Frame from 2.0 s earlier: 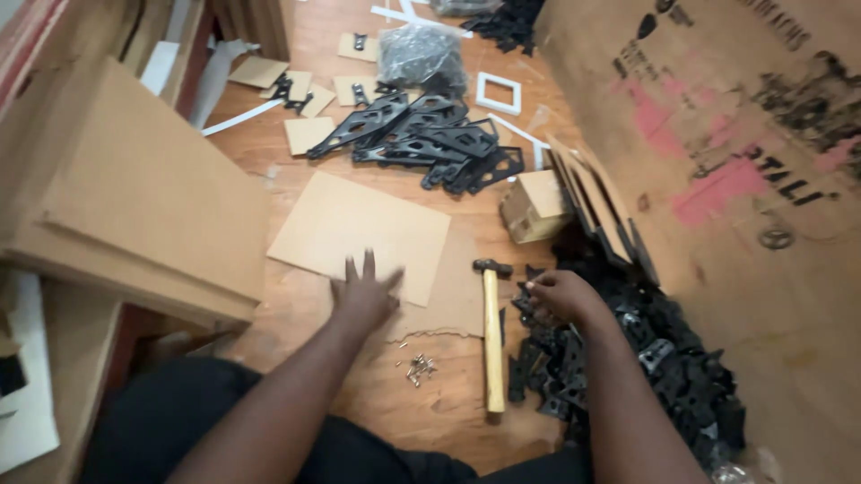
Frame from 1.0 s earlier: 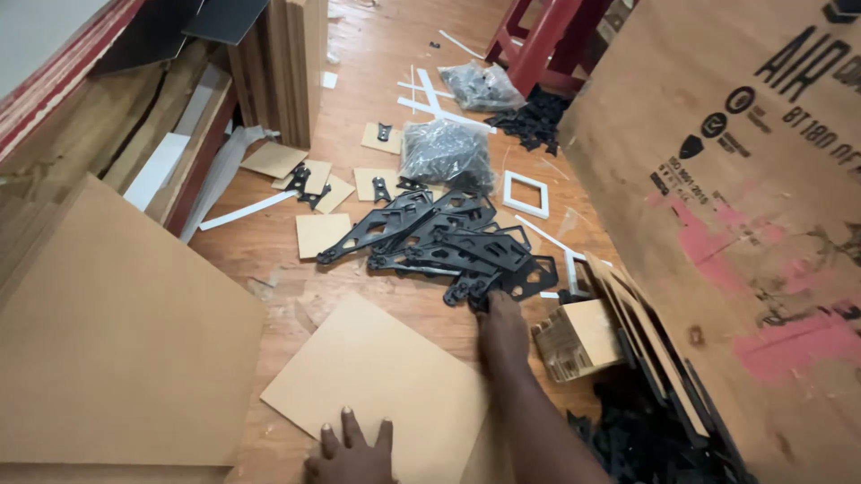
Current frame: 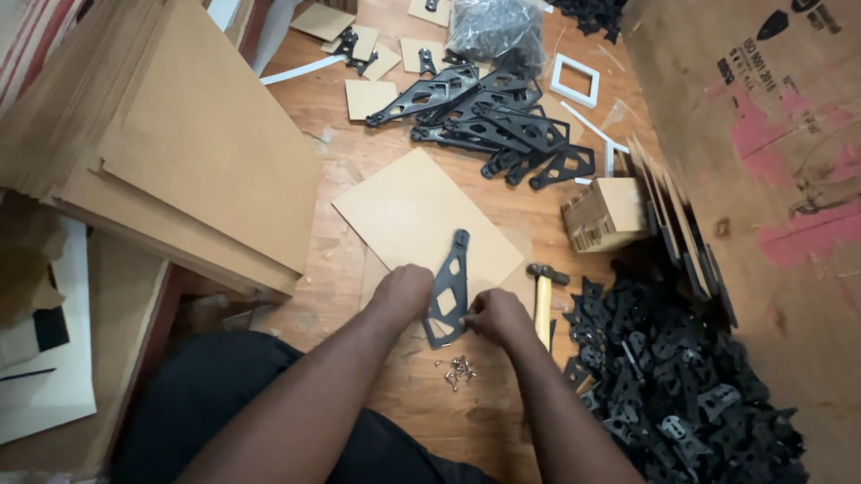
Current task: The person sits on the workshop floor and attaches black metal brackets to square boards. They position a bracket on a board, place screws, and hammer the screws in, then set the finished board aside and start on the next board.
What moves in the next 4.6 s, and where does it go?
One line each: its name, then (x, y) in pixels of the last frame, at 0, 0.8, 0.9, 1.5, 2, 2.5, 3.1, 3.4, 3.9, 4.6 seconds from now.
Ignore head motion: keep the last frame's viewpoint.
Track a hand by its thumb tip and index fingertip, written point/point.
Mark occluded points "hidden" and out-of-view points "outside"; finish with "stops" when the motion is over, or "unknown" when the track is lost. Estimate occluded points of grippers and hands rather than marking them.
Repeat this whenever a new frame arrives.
black cut-out bracket: (448, 292) (440, 281) (440, 279) (441, 277) (446, 284) (444, 278) stops
small metal screw: hidden hidden hidden hidden (448, 351) (474, 306) (442, 218) (429, 219) (426, 212) (431, 228)
left hand: (418, 300)/(419, 295) (413, 295)/(414, 290) (411, 293)/(413, 288) (434, 296)/(441, 268) (435, 292)/(444, 274) (436, 294)/(443, 271) (443, 288)/(445, 267) (440, 292)/(444, 271) (441, 308)/(439, 279) (444, 305)/(441, 270)
right hand: (465, 321)/(474, 319) (466, 302)/(472, 300) (465, 304)/(471, 302) (465, 305)/(472, 303) (453, 358)/(456, 352) (467, 308)/(470, 306) (442, 218)/(444, 222) (431, 221)/(435, 217) (426, 215)/(428, 211) (529, 328)/(548, 334)

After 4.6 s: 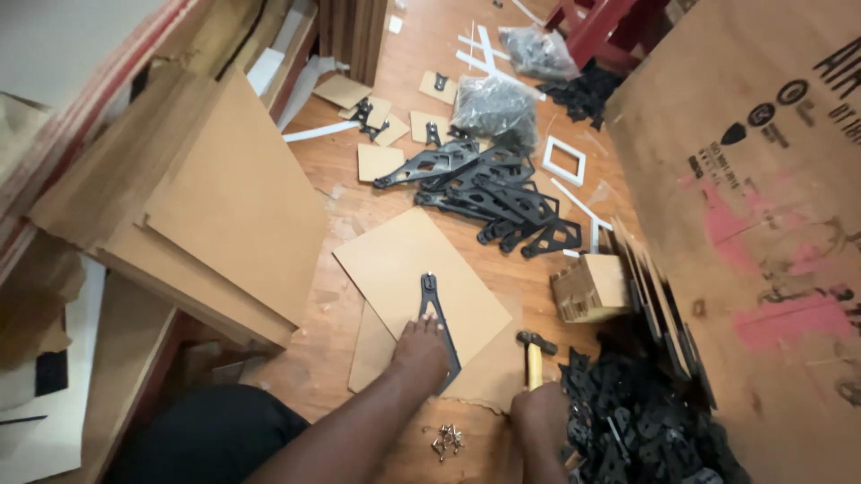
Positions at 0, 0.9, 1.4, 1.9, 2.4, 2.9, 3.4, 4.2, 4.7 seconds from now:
black cut-out bracket: (437, 327) (431, 322) (436, 318) (443, 338) (442, 340) (442, 319) (441, 304) (441, 307) (439, 317)
wooden-handled hammer: (535, 376) (504, 259) (446, 290) (518, 346) (521, 378) (521, 378) (521, 378) (521, 378) (512, 349)
left hand: (439, 359)/(437, 323) (439, 353)/(436, 328) (443, 357)/(440, 328) (441, 349)/(445, 341) (441, 348)/(445, 344) (445, 347)/(446, 332) (446, 354)/(449, 325) (449, 351)/(447, 333) (440, 367)/(443, 324)
right hand: (522, 389)/(540, 396) (484, 290)/(486, 290) (457, 310)/(463, 313) (521, 358)/(531, 356) (429, 435)/(438, 431) (451, 399)/(451, 407) (445, 284)/(447, 287) (439, 286)/(448, 288) (508, 376)/(524, 383)

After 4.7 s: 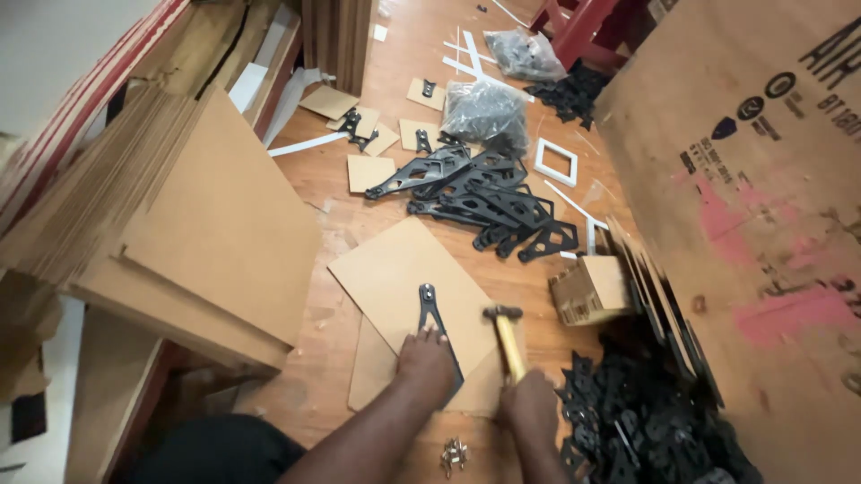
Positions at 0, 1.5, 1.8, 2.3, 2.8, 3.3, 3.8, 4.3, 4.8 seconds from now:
square brown board: (418, 293) (418, 293) (418, 293) (418, 302) (414, 299) (428, 300) (437, 292) (425, 296) (459, 258)
black cut-out bracket: (436, 333) (437, 352) (439, 372) (439, 372) (439, 372) (448, 361) (467, 346) (444, 353) (536, 360)
wooden-handled hammer: (513, 355) (518, 325) (550, 386) (562, 429) stops
left hand: (440, 378)/(441, 334) (433, 376)/(439, 337) (403, 388)/(405, 370) (389, 427)/(382, 392) (410, 455)/(391, 399) (399, 457)/(393, 388) (402, 448)/(395, 387) (416, 400)/(408, 355) (414, 397)/(414, 344)
right hand: (510, 382)/(526, 389) (514, 358)/(516, 364) (532, 397)/(543, 384) (476, 339)/(499, 320) (453, 350)/(448, 350) (441, 358)/(442, 352) (473, 348)/(467, 346) (449, 357)/(443, 357) (533, 342)/(520, 340)

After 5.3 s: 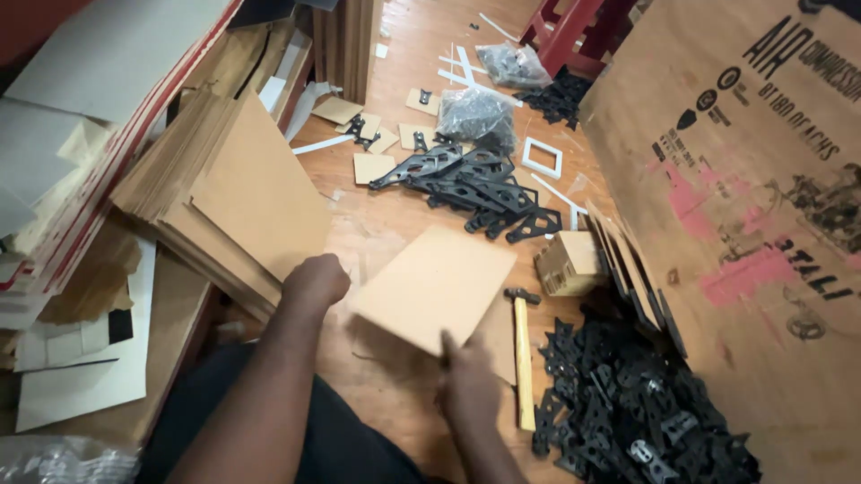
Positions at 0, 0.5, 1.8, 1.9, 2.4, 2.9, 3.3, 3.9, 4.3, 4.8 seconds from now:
square brown board: (433, 292) (422, 290) (426, 296) (426, 296) (426, 296) (426, 296) (427, 300) (391, 279) (398, 265) (411, 270)
black cut-out bracket: hidden hidden hidden hidden hidden hidden hidden (414, 364) (429, 392) (481, 393)
wooden-handled hammer: (522, 354) (517, 329) (476, 273) (486, 254) (485, 258) (526, 327) (536, 382) stops
left hand: (336, 278)/(337, 277) (411, 332)/(425, 314) (429, 331)/(423, 318) (419, 337)/(429, 320) (415, 339)/(430, 319) (412, 375)/(426, 317) (409, 356)/(412, 350) (371, 277)/(384, 263) (378, 286)/(384, 271) (394, 289)/(400, 275)
right hand: (452, 365)/(445, 337) (515, 366)/(525, 362) (481, 321)/(482, 328) (485, 306)/(484, 315) (483, 312)/(486, 322) (515, 359)/(532, 356) (458, 364)/(465, 361) (390, 375)/(391, 340) (422, 379)/(416, 348) (459, 351)/(453, 321)

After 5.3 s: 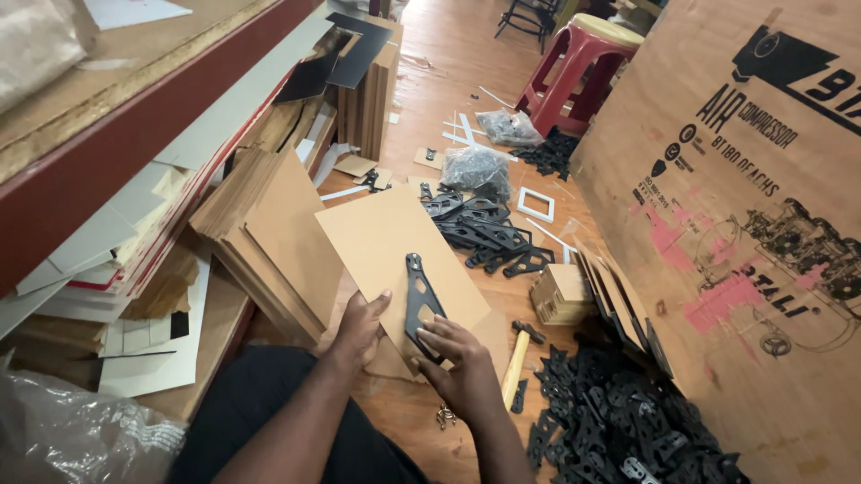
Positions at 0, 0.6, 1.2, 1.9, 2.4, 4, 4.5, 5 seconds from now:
square brown board: (404, 273) (403, 270) (654, 286) (611, 301) (611, 301) (611, 301) hidden hidden
black cut-out bracket: (424, 309) (423, 317) (664, 314) hidden hidden hidden hidden hidden
square brown board: hidden hidden (317, 239) (304, 245) (420, 263) (444, 321) (423, 298) (423, 298)
pile of long black brackets: (484, 233) (484, 233) (484, 233) (484, 233) (484, 233) (484, 233) (466, 223) (471, 246)
left hand: (389, 291)/(395, 280) (393, 294)/(391, 281) (434, 320)/(434, 324) (270, 231)/(244, 198) (348, 221)/(347, 218) (440, 333)/(428, 322) unknown
right hand: (416, 360)/(419, 330) (452, 339)/(477, 330) (671, 344)/(664, 336) (595, 326)/(586, 331) (513, 323)/(511, 335) (504, 274)/(511, 270) (442, 203)/(452, 193) (435, 240)/(453, 226)

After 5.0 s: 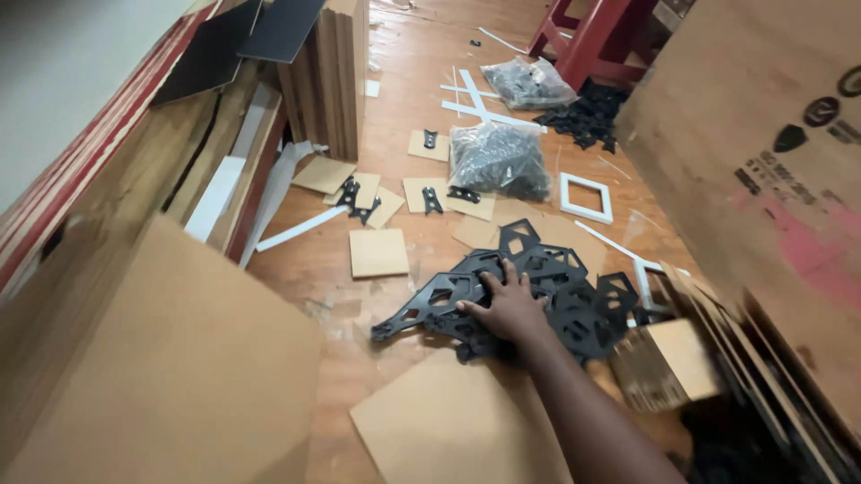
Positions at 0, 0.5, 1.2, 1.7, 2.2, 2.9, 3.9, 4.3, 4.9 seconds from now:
square brown board: (455, 430) (464, 480) (462, 439) (471, 446) (473, 448) (452, 414) (462, 420) (458, 440) (460, 440)
black cut-out bracket: hidden hidden hidden (563, 390) outside (461, 482) (461, 482) (461, 482) outside
pile of long black brackets: (514, 298) (511, 334) (507, 288) (504, 268) stops
right hand: (459, 304)/(484, 271) (529, 297)/(532, 286) (489, 345)/(480, 310) (570, 328)/(576, 336) (514, 478)/(512, 446) (538, 472)/(537, 427) outside/(511, 436) outside/(513, 460) outside

